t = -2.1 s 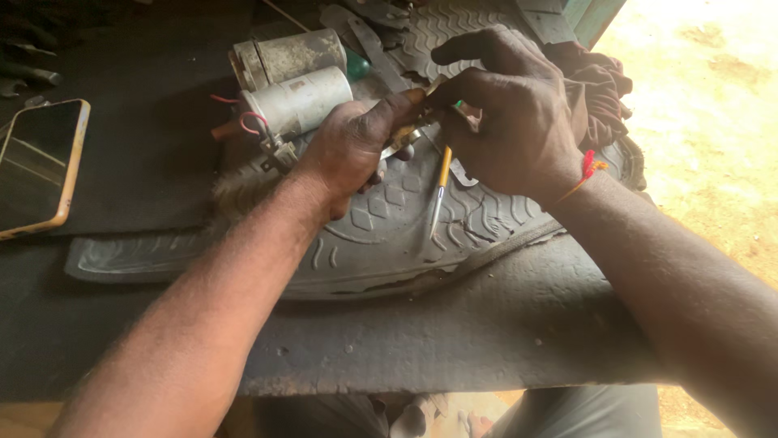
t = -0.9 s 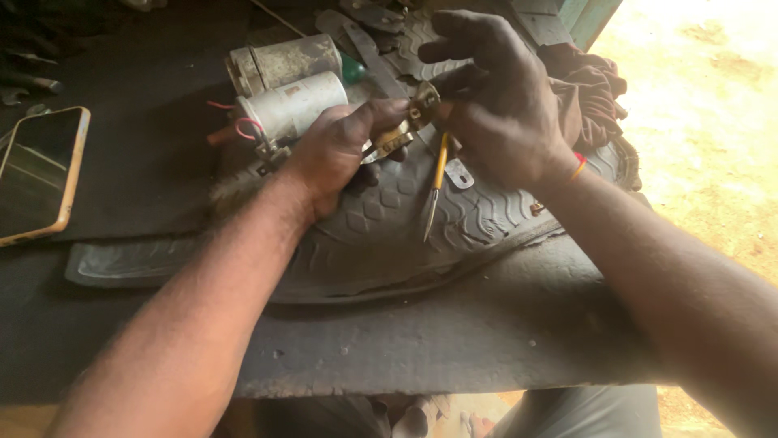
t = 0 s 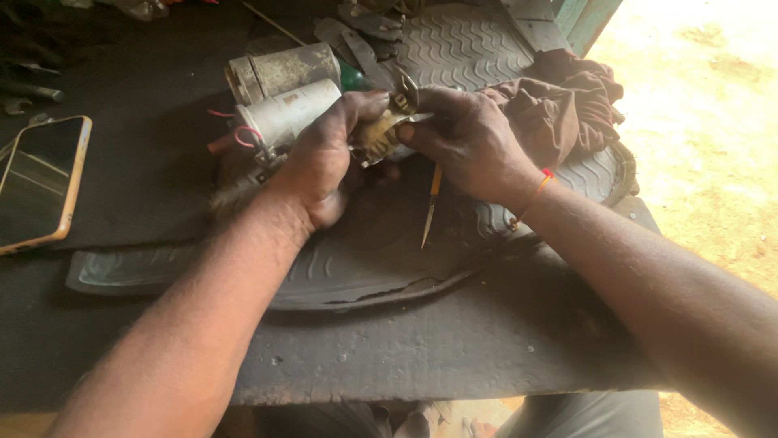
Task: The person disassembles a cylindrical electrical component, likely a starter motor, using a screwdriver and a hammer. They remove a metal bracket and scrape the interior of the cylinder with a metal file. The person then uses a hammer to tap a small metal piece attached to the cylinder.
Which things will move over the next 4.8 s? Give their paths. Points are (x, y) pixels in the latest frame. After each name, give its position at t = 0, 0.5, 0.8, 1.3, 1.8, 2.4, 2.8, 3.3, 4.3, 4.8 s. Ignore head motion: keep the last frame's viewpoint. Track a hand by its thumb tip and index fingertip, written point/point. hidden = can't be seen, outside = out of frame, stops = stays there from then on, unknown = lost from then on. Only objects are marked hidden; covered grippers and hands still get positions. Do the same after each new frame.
metal ring clamp bracket: (384, 128) (382, 140) (379, 144) (372, 136) (374, 137) (386, 127) (385, 127) (388, 133) (388, 125) (393, 127)
left hand: (369, 105)/(391, 105) (380, 102)/(402, 121) (376, 105)/(396, 119) (363, 94)/(394, 114) (359, 105)/(363, 98) (375, 93)/(379, 97) (372, 91)/(377, 90) (378, 107)/(383, 99) (364, 100)/(371, 94) (377, 108)/(384, 91)
right hand: (406, 135)/(406, 116) (404, 134)/(397, 112) (405, 138)/(407, 115) (420, 128)/(407, 110) (418, 124)/(411, 112) (420, 110)/(420, 111) (424, 119)/(420, 101) (430, 115)/(430, 108) (418, 122)/(405, 96) (425, 111)/(413, 100)

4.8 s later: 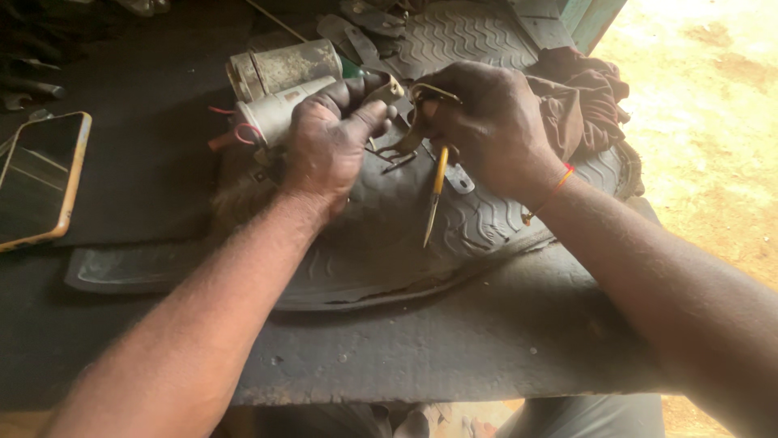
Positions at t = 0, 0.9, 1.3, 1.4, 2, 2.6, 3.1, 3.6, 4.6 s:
metal ring clamp bracket: (399, 122) (379, 109) (383, 110) (383, 109) (383, 112) (390, 116) (389, 125) (391, 127) (395, 129)
long thin screw: (399, 164) (410, 108) (412, 107) (413, 106) (411, 107) (415, 104) (399, 104) stops
left hand: (382, 103)/(389, 85) (355, 93)/(365, 76) (358, 95)/(367, 76) (357, 96)/(368, 77) (355, 96)/(365, 82) (363, 106)/(372, 86) (367, 113)/(379, 89) (370, 115)/(386, 93) (374, 99)/(383, 96)
right hand: (431, 106)/(419, 95) (425, 117)/(428, 111) (430, 113)/(445, 86) (432, 110)/(447, 84) (425, 114)/(443, 92) (420, 112)/(439, 86) (415, 128)/(411, 98) (421, 138)/(409, 103) (418, 126)/(408, 98)

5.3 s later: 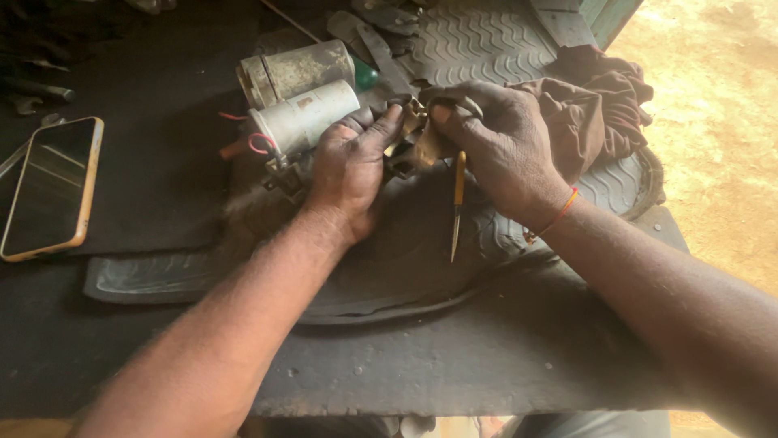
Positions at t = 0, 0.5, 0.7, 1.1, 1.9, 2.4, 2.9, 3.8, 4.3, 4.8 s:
metal ring clamp bracket: (416, 134) (407, 113) (406, 106) (404, 105) (407, 111) (415, 128) (417, 129) (419, 134) stops
green-handled screwdriver with yellow shaft: (459, 181) (459, 181) (460, 177) (462, 171) (541, 54) (559, 30) (571, 31) (571, 35) (587, 37) (575, 27)
left hand: (394, 108)/(403, 111) (383, 109)/(385, 103) (380, 108)/(387, 105) (378, 109)/(390, 108) (383, 113)/(395, 113) (392, 121)/(404, 123) (393, 122)/(403, 126) (394, 124)/(403, 129) (394, 126)/(399, 129) (391, 119)/(399, 122)
right hand: (440, 113)/(429, 105) (493, 100)/(485, 84) (438, 149)/(467, 113) (444, 167)/(469, 100) (559, 28)/(543, 15) (560, 59)/outside (561, 48)/outside (542, 51)/outside (523, 59)/(574, 29) (521, 73)/(532, 55)

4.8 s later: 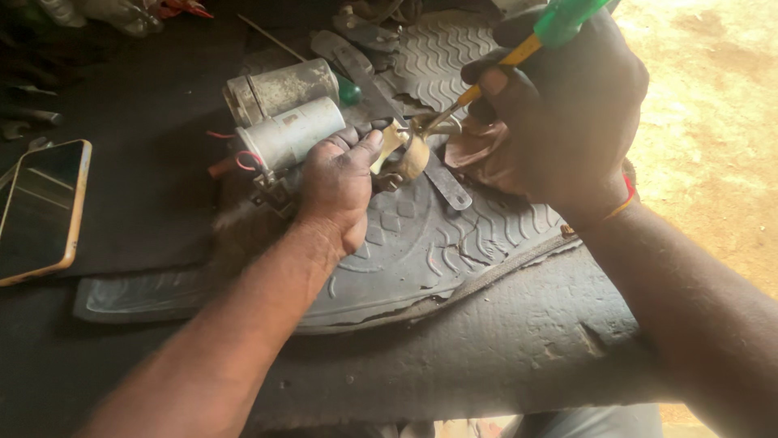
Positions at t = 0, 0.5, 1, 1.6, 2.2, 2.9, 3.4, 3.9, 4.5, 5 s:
metal ring clamp bracket: (406, 151) (394, 141) (382, 128) (371, 115) (369, 113) (368, 114) (371, 129) (379, 136) (396, 143) (390, 142)
green-handled screwdriver with yellow shaft: (523, 52) (543, 79) (537, 82) (507, 96) (504, 93) (510, 104) (540, 111) (455, 178) (422, 182) (422, 182)
long thin screw: (405, 130) (391, 118) (380, 105) (367, 92) (357, 88) (358, 89) (369, 106) (379, 117) (400, 121) (401, 120)
left hand: (376, 135)/(383, 137) (366, 122)/(373, 114) (357, 117)/(362, 102) (346, 112)/(343, 89) (339, 104)/(337, 86) (335, 104)/(339, 89) (342, 109)/(354, 97) (351, 113)/(361, 105) (370, 115)/(366, 93) (375, 120)/(360, 81)
right hand: (491, 89)/(499, 73) (510, 93)/(509, 83) (509, 88)/(519, 82) (509, 93)/(506, 87) (485, 84)/(473, 86) (466, 112)/(456, 97) (496, 131)/(477, 126) (480, 154)/(466, 126) (420, 137)/(430, 128) (422, 138)/(433, 129)

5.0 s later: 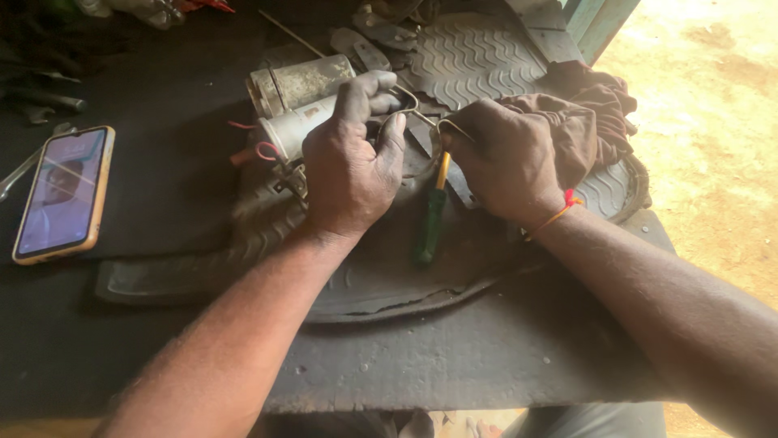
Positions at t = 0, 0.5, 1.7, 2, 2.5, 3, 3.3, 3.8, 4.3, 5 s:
metal ring clamp bracket: (412, 139) (413, 146) (403, 145) (413, 145) (407, 140) (409, 144) (398, 159) (401, 175) stops
green-handled screwdriver with yellow shaft: (441, 178) (441, 178) (441, 178) (440, 180) (516, 173) (530, 229) (543, 222) (544, 230) stops
long thin screw: (424, 118) (425, 127) (407, 127) (415, 129) (406, 120) (408, 126) (400, 145) (405, 163) stops
left hand: (399, 116)/(387, 77) (399, 126)/(391, 86) (385, 127)/(391, 106) (388, 124)/(394, 104) (382, 119)/(390, 97) (381, 122)/(389, 101) (370, 141)/(380, 124) (369, 152)/(388, 128) stops
right hand: (443, 136)/(454, 128) (440, 137)/(460, 139) (463, 138)/(474, 117) (418, 270)/(428, 213) (562, 214)/(554, 179) (560, 265)/(561, 235) (575, 249)/(579, 227) (580, 246)/(586, 230) stops

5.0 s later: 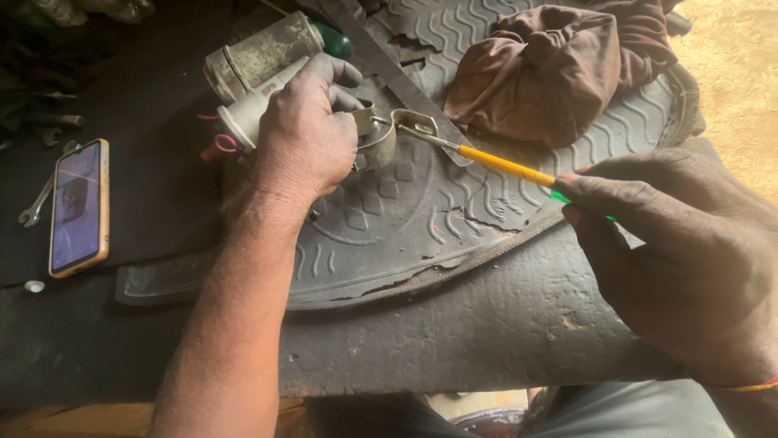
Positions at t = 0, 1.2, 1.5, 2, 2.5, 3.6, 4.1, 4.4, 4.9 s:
green-handled screwdriver with yellow shaft: (537, 178) (538, 176) (534, 176) (534, 184) (533, 184) (531, 183) (529, 186) stops
left hand: (338, 114)/(354, 82) (336, 115)/(352, 80) (338, 113)/(352, 82) (340, 114)/(351, 77) (338, 111)/(348, 76) (337, 112)/(350, 75) (340, 111)/(353, 72) (340, 110)/(349, 70) (340, 108)/(346, 69)
right hand: (567, 197)/(565, 176) (567, 194)/(565, 179) (562, 196)/(559, 178) (556, 206)/(560, 181) (563, 207)/(564, 185) (554, 203)/(558, 180) (547, 215)/(559, 192) (546, 216)/(557, 199) (549, 218)/(565, 190)

